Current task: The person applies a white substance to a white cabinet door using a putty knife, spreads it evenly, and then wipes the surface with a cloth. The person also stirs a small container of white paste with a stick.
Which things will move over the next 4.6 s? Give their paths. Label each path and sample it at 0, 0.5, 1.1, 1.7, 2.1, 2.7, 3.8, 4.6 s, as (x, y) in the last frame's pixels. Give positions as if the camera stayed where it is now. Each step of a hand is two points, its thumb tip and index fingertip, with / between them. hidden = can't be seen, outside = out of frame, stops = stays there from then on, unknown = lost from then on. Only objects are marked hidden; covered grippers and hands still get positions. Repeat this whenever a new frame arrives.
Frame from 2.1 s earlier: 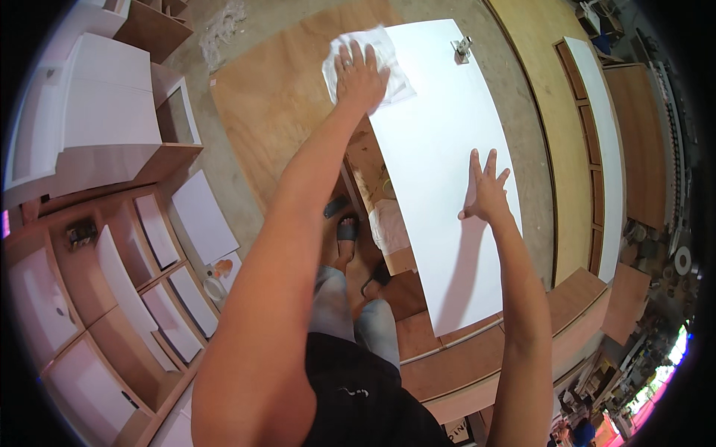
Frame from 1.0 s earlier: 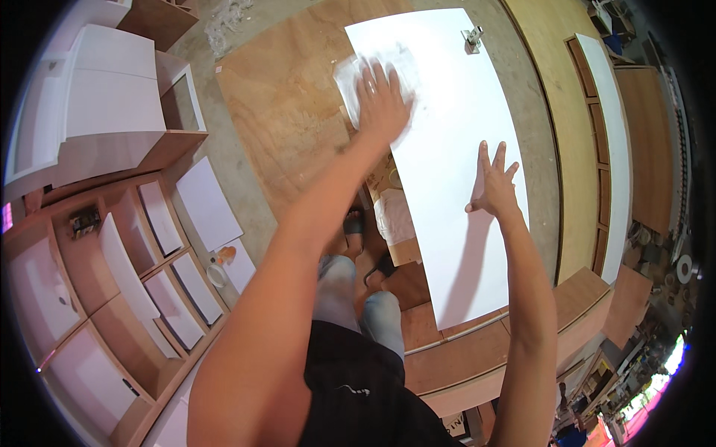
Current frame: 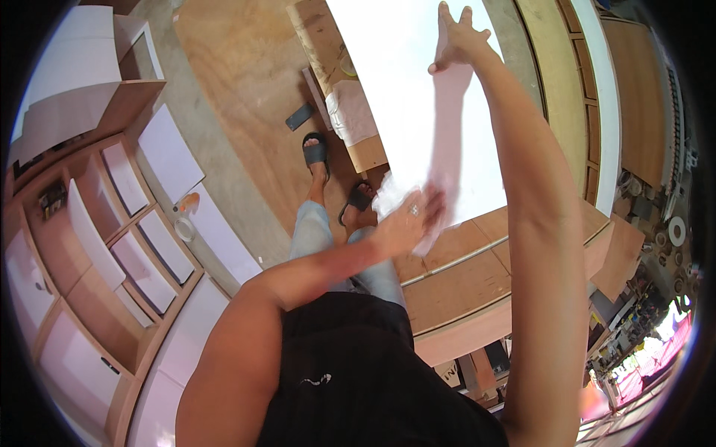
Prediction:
white wiping cloth: (405, 208) (446, 197) (386, 156) outside outside outside (479, 98) (482, 117)
left hand: (425, 215)/(438, 191) (456, 220)/(474, 202) (405, 169)/(429, 153) outside (470, 12)/outside outside (475, 134)/(496, 117) (477, 132)/(497, 130)
right hand: (436, 72)/(452, 7) (434, 70)/(443, 6) (432, 73)/(444, 12) (399, 107)/(432, 69) (398, 108)/(429, 69) (396, 111)/(430, 72) (395, 89)/(420, 68) (404, 81)/(423, 66)

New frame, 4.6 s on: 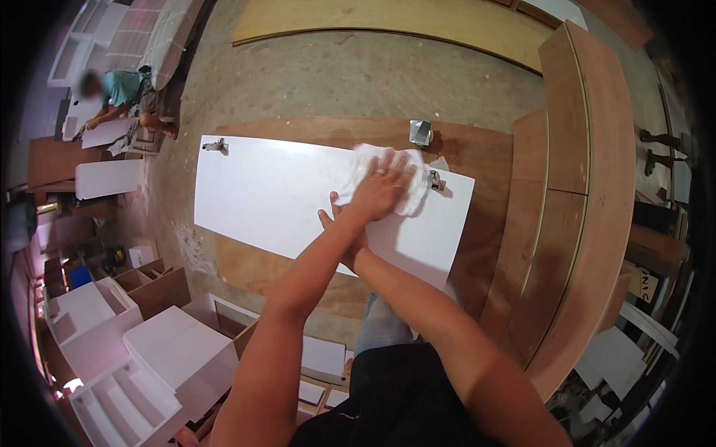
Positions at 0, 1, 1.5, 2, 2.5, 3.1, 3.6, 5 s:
white wiping cloth: (387, 179) (240, 176) (267, 152) (240, 187) (271, 235) (364, 335) (401, 344) (364, 259)
left hand: (398, 190)/(406, 166) (244, 182)/(228, 171) (275, 147)/(256, 135) (258, 181)/(238, 170) (293, 228)/(279, 213) (362, 334)/(369, 315) (396, 329)/(392, 330) (332, 279)/(313, 263)
right hand: (335, 226)/(332, 203) (317, 239)/(301, 220) (347, 245)/(329, 210) (346, 247)/(328, 209) (331, 230)/(327, 206) (366, 314)/(364, 300) (407, 330)/(400, 330) (390, 334)/(394, 323)

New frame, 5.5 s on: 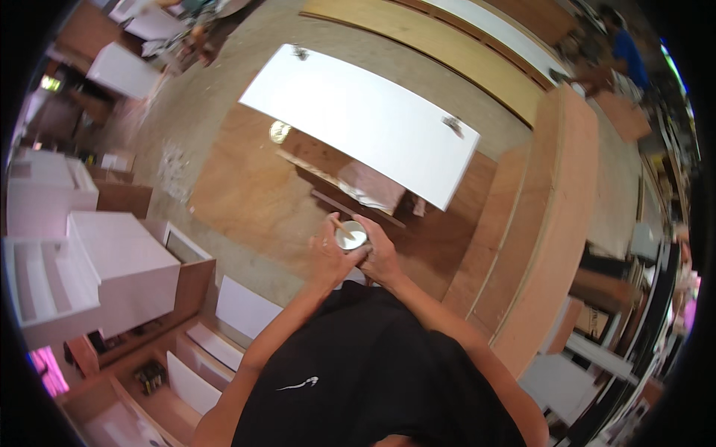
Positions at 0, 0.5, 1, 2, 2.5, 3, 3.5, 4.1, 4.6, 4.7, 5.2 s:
small can of white paste: (351, 236) (383, 284) (381, 287) (287, 269) (270, 262) (266, 258) (264, 255) (268, 259) (270, 249) (269, 245) (268, 239)
thin wooden stirring stick: (342, 229) (378, 283) (369, 294) (267, 276) (250, 265) (243, 262) (241, 263) (244, 266) (248, 256) (241, 258) (235, 261)
left hand: (366, 250)/(338, 217) (379, 287)/(377, 269) (375, 296)/(374, 292) (272, 274)/(273, 269) (250, 263)/(251, 260) (244, 264)/(246, 258) (241, 263)/(242, 257) (244, 262)/(246, 257) (242, 257)/(244, 252) (241, 261)/(241, 254) (233, 266)/(231, 261)
right hand: (349, 254)/(358, 218) (375, 298)/(386, 263) (370, 299)/(384, 269) (281, 283)/(284, 252) (269, 276)/(268, 245) (253, 269)/(266, 240) (257, 264)/(261, 238) (258, 268)/(264, 241) (264, 260)/(269, 233) (264, 261)/(269, 231) (258, 256)/(271, 224)

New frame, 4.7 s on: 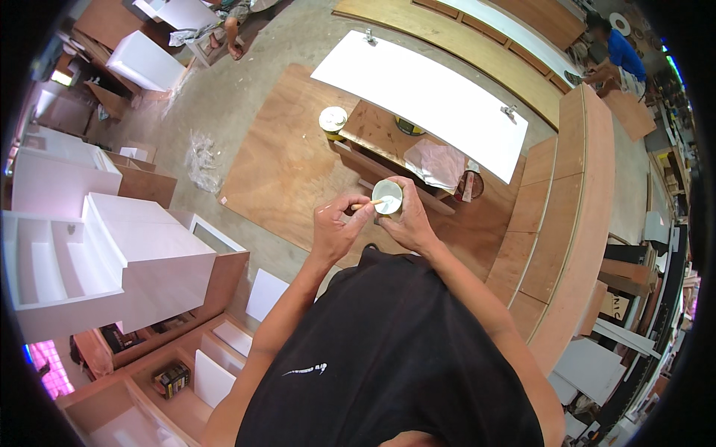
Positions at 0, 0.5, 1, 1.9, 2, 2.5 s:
small can of white paste: (387, 197) (390, 189) (383, 186) (403, 146) (404, 136) (416, 112)
thin wooden stirring stick: (369, 203) (365, 205) (353, 197) (373, 150) (376, 142) (352, 123)
left hand: (370, 206)/(368, 200) (360, 212)/(360, 205) (342, 194)/(344, 192) (351, 141)/(354, 153) (355, 133)/(357, 145) (333, 125)/(335, 128)
right hand: (378, 215)/(390, 181) (377, 207)/(394, 174) (370, 203)/(389, 171) (390, 160)/(407, 135) (394, 150)/(410, 125) (406, 122)/(417, 102)

